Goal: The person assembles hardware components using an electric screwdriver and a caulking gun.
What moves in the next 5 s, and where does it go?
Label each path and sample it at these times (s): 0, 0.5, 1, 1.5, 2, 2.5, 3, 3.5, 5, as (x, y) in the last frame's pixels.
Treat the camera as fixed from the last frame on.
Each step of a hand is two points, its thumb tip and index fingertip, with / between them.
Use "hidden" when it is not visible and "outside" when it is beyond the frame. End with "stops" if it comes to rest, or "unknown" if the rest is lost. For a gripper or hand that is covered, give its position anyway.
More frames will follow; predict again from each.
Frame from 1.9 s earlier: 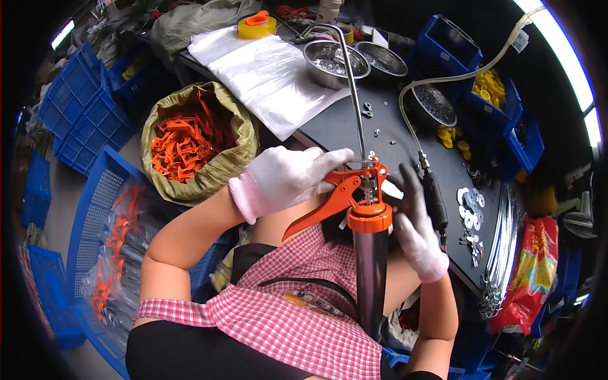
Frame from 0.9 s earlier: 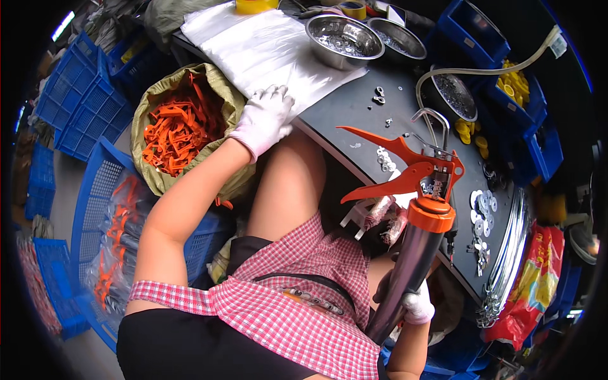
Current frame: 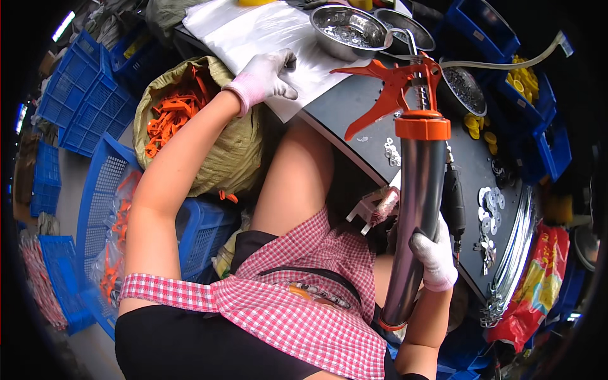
orange and steel caulking gun: (423, 161) (396, 153) (368, 150) (361, 165) (365, 99) (318, 78) (263, 97) (210, 159) (148, 266)
single clear plastic bag: (275, 46) (270, 51) (265, 48) (270, 50) (259, 45) (252, 39) (213, 32) (229, 87) (139, 263)
left hand: (295, 93)/(288, 71) (296, 85)/(292, 81) (300, 85)/(293, 67) (297, 52)/(282, 43) (271, 67)/(284, 40) (287, 73)/(313, 41) (224, 158)/(250, 97) (194, 181)/(220, 131) (152, 264)/(139, 271)
right hand: (414, 238)/(408, 204) (393, 224)/(390, 189) (364, 216)/(371, 182) (352, 228)/(359, 199) (388, 157)/(393, 123) (342, 126)/(364, 97) (242, 105)/(260, 72) (277, 173)/(274, 152) (217, 259)/(202, 248)

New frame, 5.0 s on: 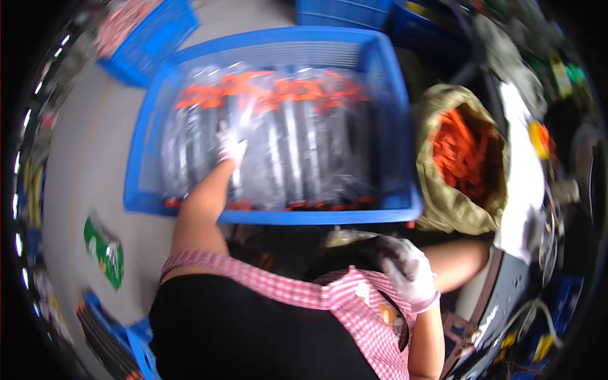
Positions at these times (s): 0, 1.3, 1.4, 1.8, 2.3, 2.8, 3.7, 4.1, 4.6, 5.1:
stack of clear plastic bags: (518, 171) (523, 191) (523, 189) (521, 190) (514, 182) (499, 174) (510, 182) stops
orange caulking gun handle frame: hidden hidden hidden hidden hidden hidden (456, 125) (467, 129) (488, 138) (452, 326)
left hand: (244, 142)/(226, 130) (492, 234)/(505, 239) (496, 232)/(504, 236) (495, 234)/(501, 236) (516, 121)/(516, 107) (492, 80)/(485, 60) (461, 129)/(457, 117) (468, 133)/(459, 127) (502, 113)/(495, 120) (461, 310)/(455, 314)
right hand: (387, 263)/(387, 242) (530, 247)/(531, 249) (530, 246)/(531, 248) (529, 246)/(530, 249) (483, 255)/(508, 223) (492, 247)/(495, 228) (499, 305)/(512, 286) (465, 333)/(485, 319) (429, 344)/(444, 336) (434, 335)/(464, 339)

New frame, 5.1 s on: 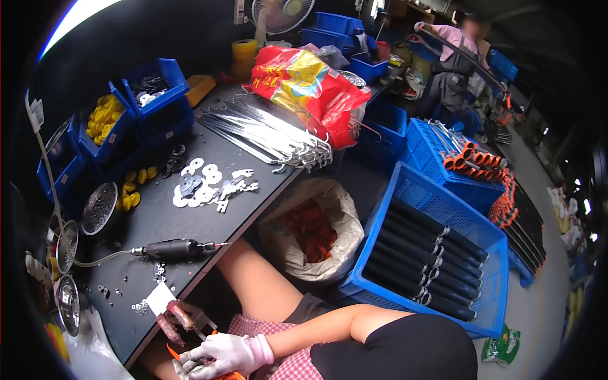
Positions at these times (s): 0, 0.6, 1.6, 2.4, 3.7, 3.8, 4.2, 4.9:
orange caulking gun handle frame: (195, 361) (192, 376) outside (166, 378) (117, 355) (118, 354) (123, 355) (124, 353)
black electric screwdriver: (176, 250) (176, 250) (150, 252) (174, 223) (159, 232) stops
left hand: (180, 356)/(186, 352) outside/(200, 376) outside outside (129, 357)/(119, 354) (129, 355)/(119, 352) (135, 356)/(124, 354) (136, 356)/(125, 353)
right hand: outside/(188, 374) outside/(200, 379) (157, 256)/(148, 234) (185, 225)/(179, 202) (68, 145)/(69, 141) (72, 138)/(73, 136) (68, 145)/(68, 137) (58, 126)/(61, 116)

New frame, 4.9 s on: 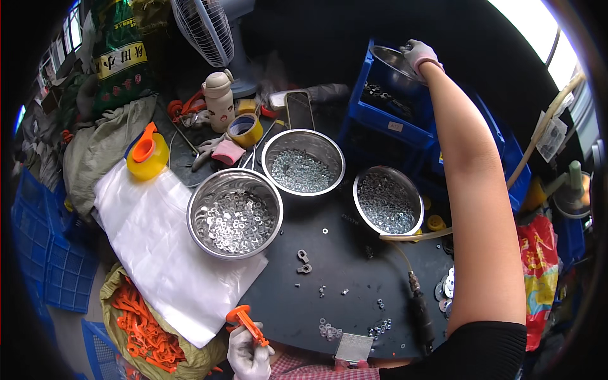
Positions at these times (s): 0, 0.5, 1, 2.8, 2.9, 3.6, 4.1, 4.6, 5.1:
orange caulking gun handle frame: (247, 325) (247, 331) (229, 337) (238, 340) (238, 340) (236, 332) (241, 331) (246, 325) (253, 314)
handful of metal springs: (406, 49) (412, 43) (263, 309) hidden hidden hidden hidden (276, 307) (276, 307)
left hand: (263, 346)/(250, 329) (259, 354)/(249, 339) (245, 355)/(231, 340) (251, 358)/(240, 344) (251, 359)/(240, 345) (247, 348)/(239, 336) (252, 346)/(245, 333) (259, 340)/(249, 327) (271, 328)/(258, 317)
right hand: (399, 48)/(405, 44) (402, 20)/(407, 27) (262, 304)/(267, 297) (259, 312)/(252, 294) (259, 312)/(252, 294) (251, 301)/(248, 279) (254, 312)/(251, 296) (325, 296)/(300, 273) (273, 296)/(266, 275)

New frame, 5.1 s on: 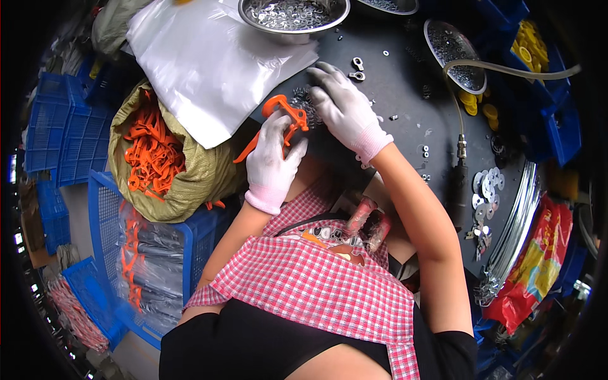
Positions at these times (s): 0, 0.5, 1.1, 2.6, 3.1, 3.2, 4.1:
orange caulking gun handle frame: (285, 116) (283, 123) (280, 131) (283, 133) (278, 131) stops
left hand: (300, 141)/(289, 120) (303, 149)/(287, 123) (299, 155)/(286, 131) (296, 149)/(287, 133) (293, 148)/(284, 132) stops
right hand: (316, 93)/(314, 72) (364, 84)/(348, 71) outside outside outside outside outside

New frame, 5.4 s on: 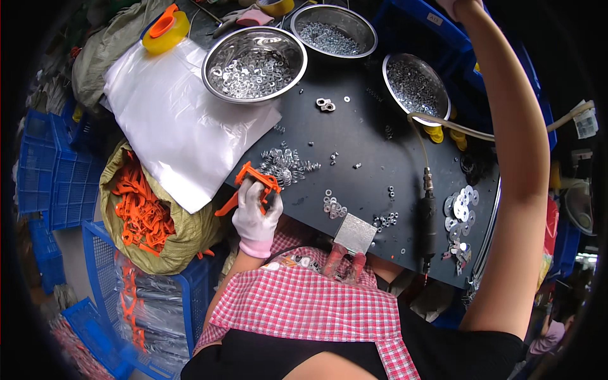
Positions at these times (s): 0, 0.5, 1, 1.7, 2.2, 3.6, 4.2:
orange caulking gun handle frame: (257, 179) (257, 179) (254, 179) (239, 193) (219, 207) (410, 215) (423, 220)
handful of dark metal push plates: hidden (315, 104) (315, 118) (300, 115) (327, 117) stops
left hand: (272, 193)/(260, 182) (274, 195)/(261, 184) (274, 196)/(258, 183) (257, 211)/(242, 194) (228, 222)/(221, 203) (406, 262)/(404, 216) (400, 253)/(420, 230)
right hand: outside (308, 105)/(317, 101) (314, 125)/(311, 112) (292, 126)/(298, 113) (359, 83)/(351, 81) (404, 261)/(424, 245) (407, 255)/(430, 235)

